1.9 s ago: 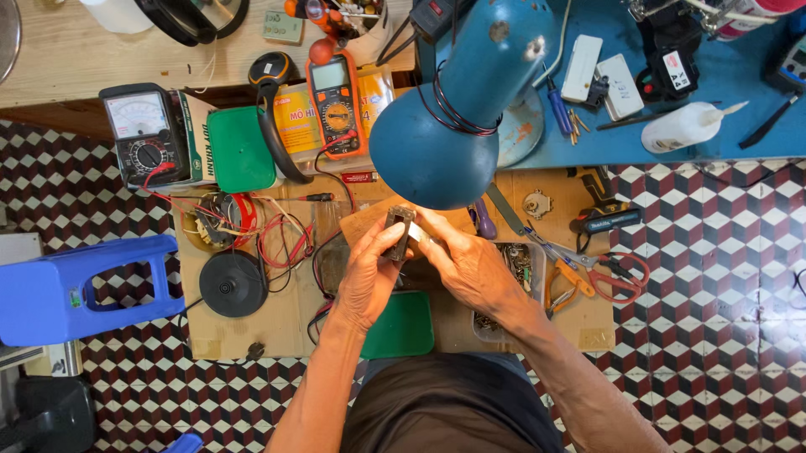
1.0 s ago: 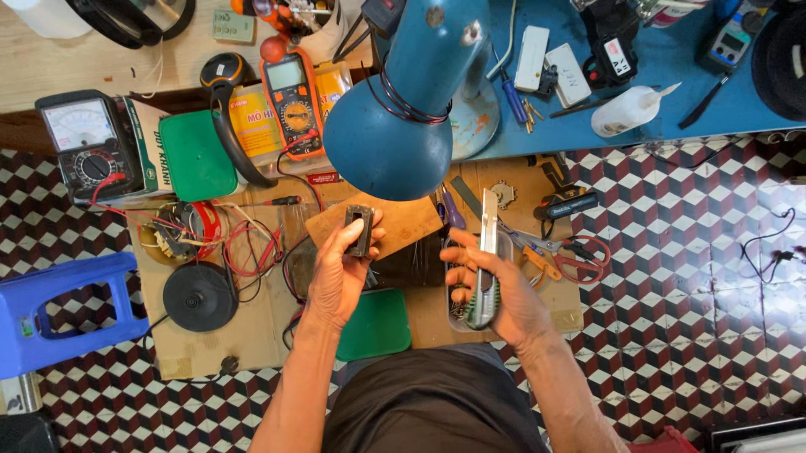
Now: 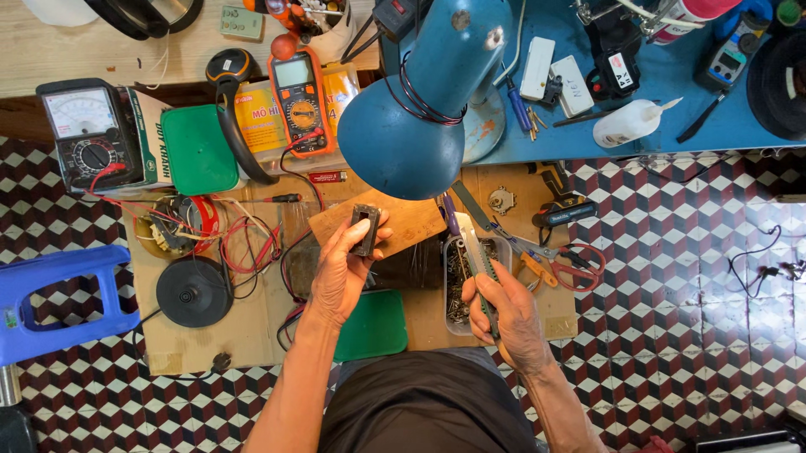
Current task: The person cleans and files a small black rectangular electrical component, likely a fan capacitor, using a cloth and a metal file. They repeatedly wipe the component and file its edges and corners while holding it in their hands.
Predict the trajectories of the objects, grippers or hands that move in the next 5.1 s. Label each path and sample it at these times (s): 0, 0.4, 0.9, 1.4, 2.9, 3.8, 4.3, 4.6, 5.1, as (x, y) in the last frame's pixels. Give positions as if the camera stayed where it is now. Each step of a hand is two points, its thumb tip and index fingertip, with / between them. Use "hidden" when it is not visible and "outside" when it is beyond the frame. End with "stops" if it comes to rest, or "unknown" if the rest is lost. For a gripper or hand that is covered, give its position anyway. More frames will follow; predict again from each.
small black rectangular component: (364, 230) (382, 230) (383, 225) (388, 229) (390, 227) (385, 230) (385, 231) (381, 232) (381, 237)
green-handled utility knife: (481, 274) (482, 263) (445, 243) (415, 227) (417, 223) (411, 228) (425, 255) (427, 256) (474, 252)
left hand: (360, 223)/(374, 210) (376, 224)/(392, 211) (378, 219)/(393, 212) (387, 222)/(400, 209) (392, 221)/(405, 213) (384, 226)/(393, 220) (385, 223)/(397, 216) (380, 226)/(391, 216) (378, 232)/(395, 215)
right hand: (479, 274)/(467, 284) (490, 254)/(476, 226) (428, 243)/(433, 221) (410, 230)/(408, 203) (413, 223)/(405, 212) (405, 230)/(399, 219) (400, 225)/(392, 218) (402, 226)/(397, 217) (472, 254)/(470, 251)

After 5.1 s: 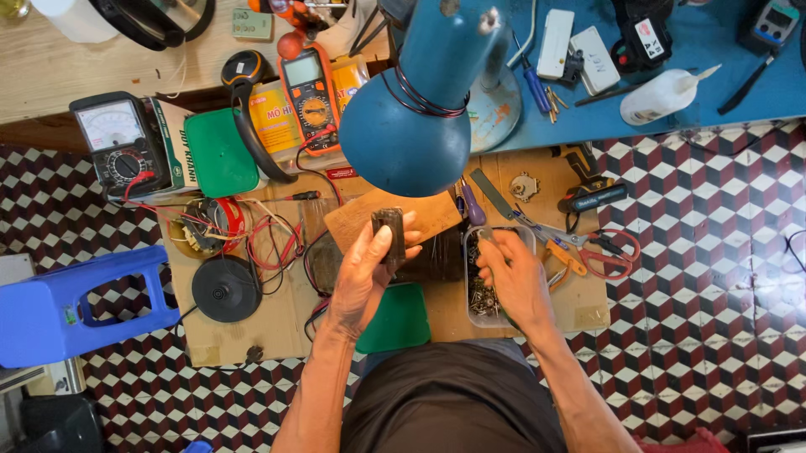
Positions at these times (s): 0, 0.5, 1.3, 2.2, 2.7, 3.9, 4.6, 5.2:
small black rectangular component: (388, 237) (406, 251) (421, 256) (411, 258) (414, 258) (425, 246) (429, 225) (417, 232)
green-handled utility knife: (489, 245) hidden hidden hidden hidden (489, 271) stops
left hand: (383, 232)/(402, 213) (413, 268)/(409, 227) (397, 258)/(418, 236) (400, 246)/(408, 238) (402, 246)/(409, 237) (381, 229)/(402, 215) (408, 244)/(402, 222) (397, 240)/(396, 221)
right hand: (486, 249)/(485, 245) (448, 255)/(451, 238) (439, 246)/(444, 243) (426, 245)/(427, 238) (428, 245)/(430, 236) (449, 236)/(446, 223) (452, 240)/(441, 224) (458, 229)/(432, 226)

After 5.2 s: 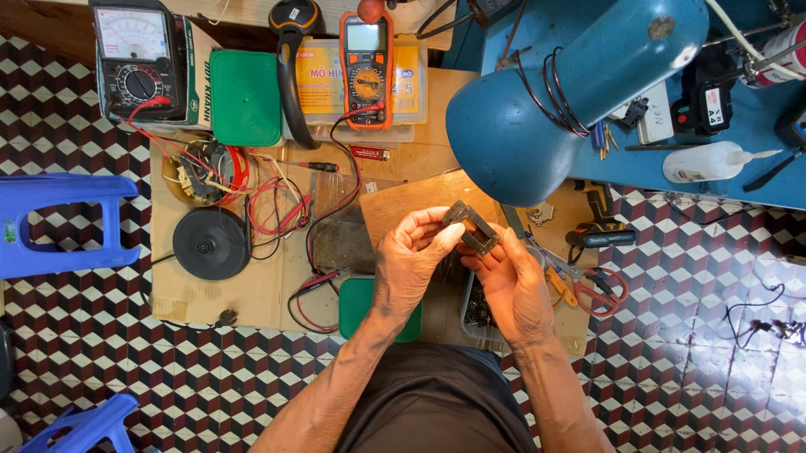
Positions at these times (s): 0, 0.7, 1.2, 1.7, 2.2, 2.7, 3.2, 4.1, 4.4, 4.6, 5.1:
small black rectangular component: (471, 228) (474, 230) (476, 236) (472, 235) (468, 229) (473, 225) (443, 217) (431, 215) (428, 223) (427, 225) (429, 217)
white glue bottle: (705, 162) (705, 162) (705, 162) (705, 162) (705, 162) (705, 162) (697, 168) (517, 270) (507, 266) (508, 262) (521, 240)
left hand: (456, 231)/(452, 212) (465, 239)/(457, 220) (449, 224)/(453, 223) (444, 226)/(446, 222) (439, 215)/(446, 214) (460, 219)/(469, 196) (428, 206)/(447, 206) (422, 207)/(435, 200) (416, 218)/(426, 199) (417, 220)/(425, 201) (424, 198)/(432, 191)
right hand: (513, 235)/(481, 226) (503, 237)/(480, 223) (506, 240)/(490, 223) (500, 239)/(493, 217) (493, 242)/(492, 217) (511, 243)/(504, 228) (659, 176)/(723, 170) (499, 286)/(499, 253) (480, 281)/(480, 243) (480, 278)/(485, 239) (488, 256)/(496, 224)

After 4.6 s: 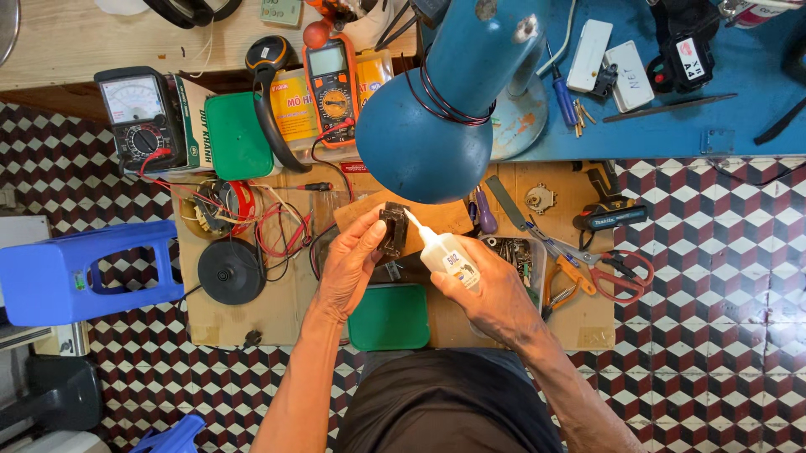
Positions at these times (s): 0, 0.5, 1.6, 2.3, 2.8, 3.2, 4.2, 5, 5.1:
small black rectangular component: (393, 230) (392, 222) (393, 218) (391, 220) (385, 221) (390, 231) (383, 229) (375, 235) (363, 233)
white glue bottle: (450, 259) (458, 236) (468, 233) (703, 198) (718, 117) (705, 120) stops
left hand: (379, 227)/(390, 208) (380, 205)/(395, 197) (382, 198)/(395, 196) (379, 207)/(391, 198) (370, 215)/(379, 204) (376, 222)/(387, 214) (369, 223)/(377, 211) (373, 233)/(372, 222) (374, 246)/(359, 225)
right hand: (437, 278)/(447, 237) (443, 255)/(456, 221) (451, 249)/(462, 216) (672, 204)/(720, 185) (678, 124)/(738, 114) (669, 137)/(729, 110) (450, 270)/(470, 235) (380, 263)/(382, 211) (378, 259)/(378, 207)

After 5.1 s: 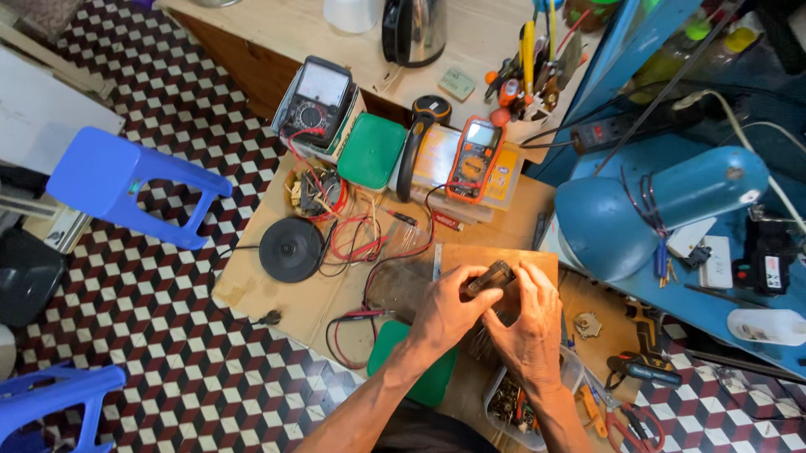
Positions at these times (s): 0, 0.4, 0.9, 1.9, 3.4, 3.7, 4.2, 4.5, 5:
small black rectangular component: (487, 279) (502, 289) (534, 295) (523, 291) (533, 299) stops
left hand: (494, 294)/(483, 273) (496, 298)/(487, 276) (507, 301)/(500, 277) (496, 301)/(488, 278) (503, 301)/(496, 275) stops
right hand: (486, 307)/(518, 266) (519, 328)/(562, 292) (554, 389)/(544, 391) (513, 343)/(509, 346) (554, 300)/(551, 299) stops

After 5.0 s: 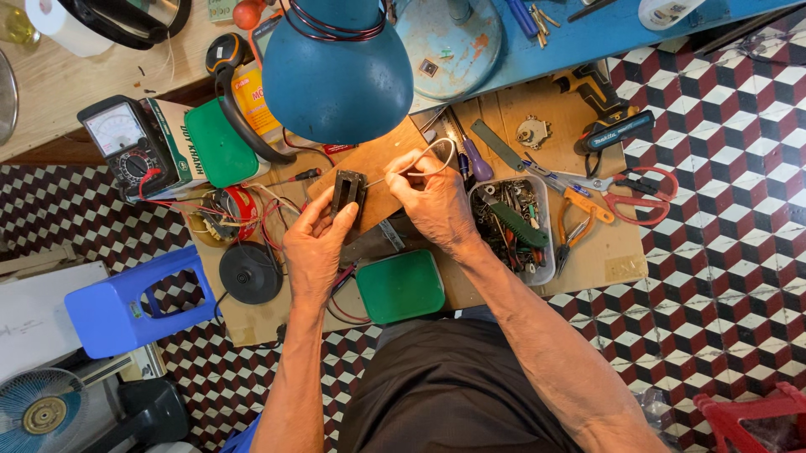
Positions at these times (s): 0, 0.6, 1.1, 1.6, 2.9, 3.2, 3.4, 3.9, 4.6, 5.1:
small black rectangular component: (349, 199) (349, 198) (342, 199) (342, 209) (292, 215) stops
looped white wire: (426, 159) (427, 158) (461, 147) (526, 218) (432, 268) (397, 250) (339, 253) (403, 250) outside outside
left hand: (352, 210)/(339, 185) (351, 210)/(338, 184) (356, 209)/(339, 182) (363, 215)/(337, 186) (242, 234)/(253, 227) (290, 202)/(301, 196) (307, 238)/(317, 230) (365, 235)/(371, 243) (801, 186)/(805, 188) outside
right hand: (390, 175)/(389, 175) (390, 170)/(389, 173) (420, 163)/(419, 163) (518, 245)/(522, 252) (440, 279)/(450, 275) (408, 272)/(411, 259) (355, 277)/(360, 266) (420, 276)/(421, 268) outside outside

